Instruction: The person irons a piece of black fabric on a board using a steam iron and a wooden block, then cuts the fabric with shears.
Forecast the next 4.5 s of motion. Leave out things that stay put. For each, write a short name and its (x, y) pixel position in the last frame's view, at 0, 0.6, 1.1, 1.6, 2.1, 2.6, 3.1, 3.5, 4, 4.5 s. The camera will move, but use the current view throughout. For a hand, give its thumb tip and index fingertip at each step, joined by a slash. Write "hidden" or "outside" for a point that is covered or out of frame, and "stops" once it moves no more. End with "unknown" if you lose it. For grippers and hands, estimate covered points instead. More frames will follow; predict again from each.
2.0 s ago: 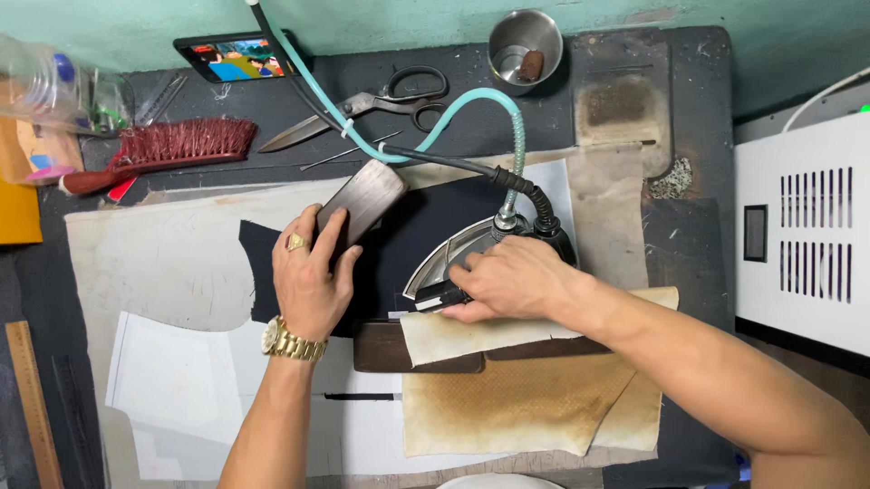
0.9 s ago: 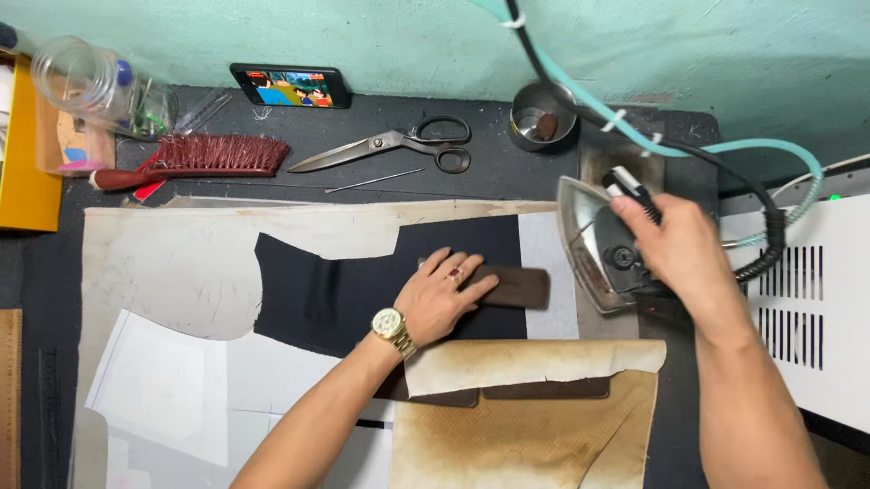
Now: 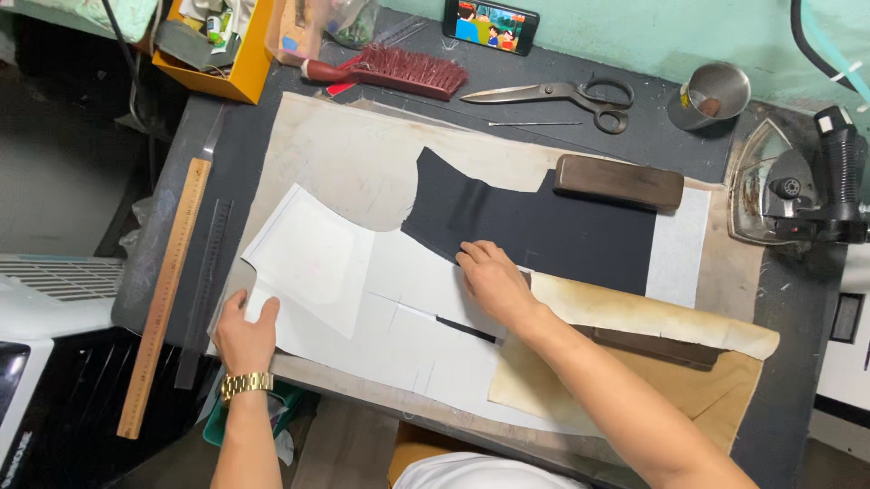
steam iron: (791, 187) (791, 187) (791, 187) (791, 187) (791, 187) (791, 187) (791, 187) (786, 192) (720, 230) (524, 216)
dark wooden block: (618, 182) (618, 182) (618, 182) (618, 182) (618, 182) (618, 182) (618, 182) (626, 183) (359, 150) (321, 155)
left hand: (274, 300)/(244, 291) (266, 338)/(271, 343) (302, 354)/(303, 344) (328, 292)/(317, 265) (294, 317)/(263, 298) (289, 337)/(267, 318) (474, 172)/(475, 158) (587, 195)/(615, 168) (349, 186)/(343, 153) (304, 291)/(299, 269)
right hand: (472, 272)/(461, 258) (444, 224)/(443, 210) (438, 284)/(433, 292) (404, 378)/(399, 383) (463, 291)/(457, 279) (458, 222)/(454, 211) (766, 211)/(823, 187) (809, 192)/(836, 160) (733, 188)/(762, 222) (497, 214)/(531, 207)

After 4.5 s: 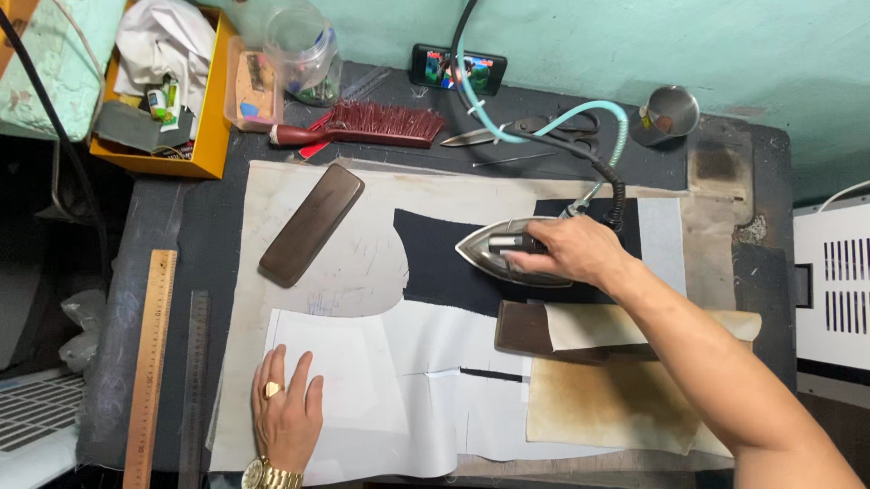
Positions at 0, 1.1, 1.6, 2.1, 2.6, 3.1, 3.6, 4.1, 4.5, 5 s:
steam iron: (530, 253) (482, 264) (460, 264) (452, 245) (432, 234) (524, 247) (550, 264) (502, 265) (451, 258) (442, 226)
left hand: (317, 376)/(308, 354) (288, 407)/(280, 393) (288, 408)/(279, 394) (288, 409)/(279, 395) (287, 408)/(280, 395) (288, 407)/(280, 395) (288, 405)/(280, 393) (288, 405)/(279, 394) (288, 406)/(279, 393) (294, 303)/(281, 283)
right hand: (511, 258)/(540, 245) (468, 284)/(504, 261) (442, 284)/(469, 256) (422, 240)/(464, 227) (399, 225)/(442, 215) (507, 244)/(546, 234) (543, 283)/(578, 258) (490, 287)/(522, 258) (432, 278)/(453, 247) (409, 217)/(443, 207)

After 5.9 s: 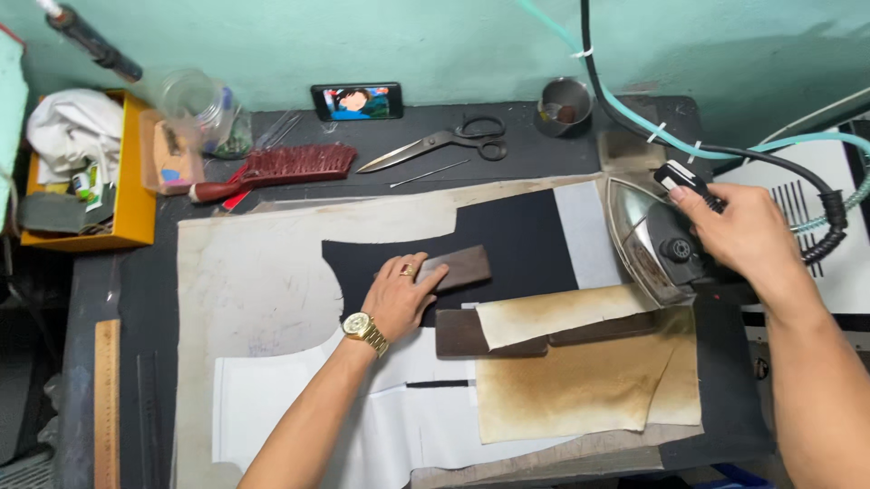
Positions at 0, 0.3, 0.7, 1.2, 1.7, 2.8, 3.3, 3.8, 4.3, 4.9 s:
steam iron: (672, 242) (669, 171) (639, 160) stops
dark wooden block: (443, 272) (401, 257) (304, 244) (386, 271) (262, 260) (248, 258) stops
tailor's shears: (438, 141) (438, 141) (438, 141) (438, 141) (490, 191) (300, 430) (304, 427) (310, 415) (308, 414) (318, 412)
left hand: (433, 294)/(445, 267) (392, 286)/(397, 257) (309, 277)/(298, 248) (379, 298)/(384, 271) (269, 290)/(258, 261) (301, 348)/(308, 329) stops
right hand: (673, 189)/(697, 228) (675, 128)/(675, 148) (640, 185)/(649, 150) (491, 160)/(468, 144) (512, 229)/(509, 218) (280, 468)/(273, 475) (284, 468)/(277, 473) (289, 453)/(286, 461) (289, 453)/(287, 460) (306, 449)/(295, 462)

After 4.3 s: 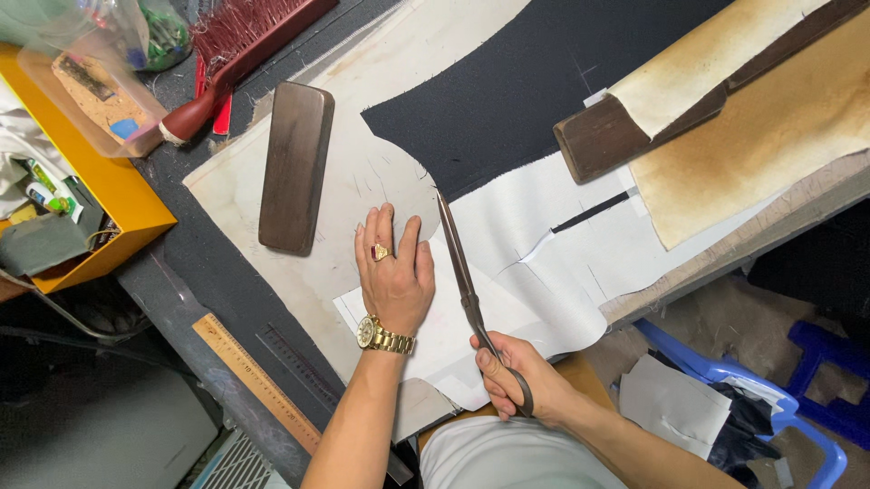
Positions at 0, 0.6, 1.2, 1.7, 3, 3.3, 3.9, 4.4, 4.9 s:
tailor's shears: (470, 306) (483, 300) (503, 266) (527, 288) outside outside outside stops
left hand: (419, 241)/(416, 217) (419, 240)/(416, 216) (422, 237)/(417, 216) (414, 229)/(413, 212) (328, 285)/(312, 301) (380, 277)/(347, 268) (448, 255)/(427, 233) (472, 138)/(461, 103) (474, 169)/(469, 139)
right hand: (473, 350)/(469, 355) (491, 339)/(481, 353) (514, 303)/(525, 331) (563, 341)/(564, 357) outside outside (500, 74)/(484, 55) (539, 13)/outside (522, 34)/(500, 16)

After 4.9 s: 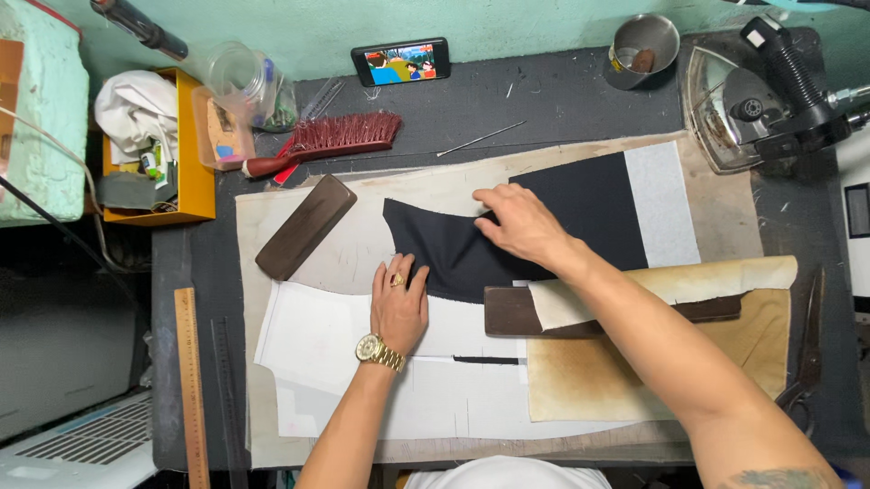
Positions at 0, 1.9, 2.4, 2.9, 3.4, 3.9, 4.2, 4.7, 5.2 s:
steam iron: (748, 106) (652, 394) (376, 403) (332, 369) outside outside (835, 294) (779, 109) (786, 121)
dark wooden block: (306, 227) (307, 220) (312, 219) (313, 221) (353, 319) (314, 248) (283, 210) stops
wide dark wooden block: (533, 312) (533, 312) (533, 312) (533, 312) (533, 312) (533, 312) (533, 312) (533, 312) (551, 323)
long dark wooden block: (696, 311) (696, 311) (696, 311) (696, 311) (696, 311) (696, 311) (696, 311) (696, 311) (674, 322)
left hand: (424, 285)/(429, 265) (301, 261)/(285, 228) (304, 258)/(289, 231) (304, 262)/(290, 233) (337, 358)/(330, 327) (298, 286)/(296, 257) (431, 302)/(432, 282) (544, 345)/(540, 320) (526, 344)/(549, 303)
right hand: (486, 221)/(480, 203) (670, 360)/(684, 397) (336, 401)/(373, 409) (276, 360)/(313, 347) outside outside (851, 248)/(842, 264) (768, 131)/(809, 77) (657, 336)/(643, 292)

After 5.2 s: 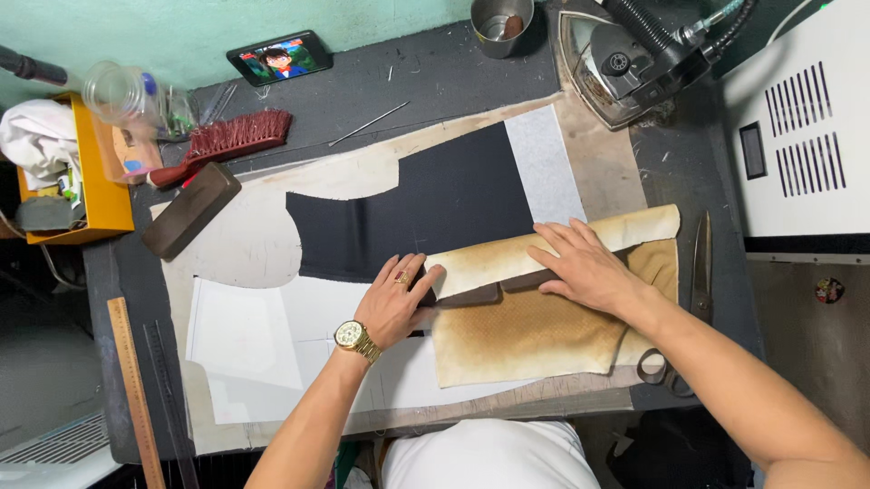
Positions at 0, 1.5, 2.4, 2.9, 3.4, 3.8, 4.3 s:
black and white fabric panel: (370, 285) (370, 285) (370, 285) (370, 285) (370, 285) (400, 282) (351, 311)
scorched press cloth: (555, 302) (409, 104) stops
wide dark wooden block: (446, 288) (242, 204) stops
long dark wooden block: (557, 274) (397, 73) stops
left hand: (428, 311)/(439, 269) (274, 230)/(269, 212) (299, 201)/(283, 174) (261, 226)/(240, 199) (237, 374)/(218, 376) (221, 378)/(198, 387) (172, 389)/(152, 390)
right hand: (542, 289)/(527, 250) (647, 228)/(657, 211) (661, 219)/(675, 208) (644, 78)/(645, 55) (613, 256)/(627, 235) (609, 315)/(635, 299) (541, 384)/(564, 362)

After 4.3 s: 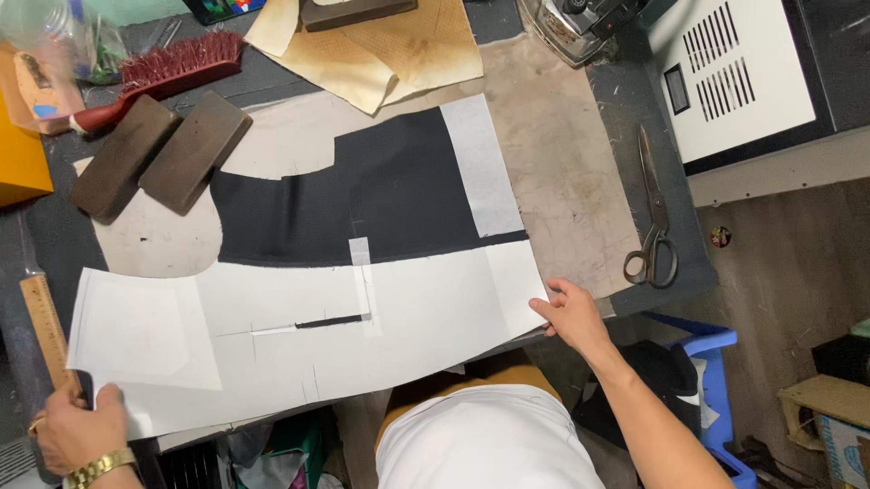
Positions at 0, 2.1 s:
steam iron: (582, 22) (639, 231)
black and white fabric panel: (326, 266) (460, 248)
right hand: (533, 300)/(547, 281) (637, 210)/(637, 215)

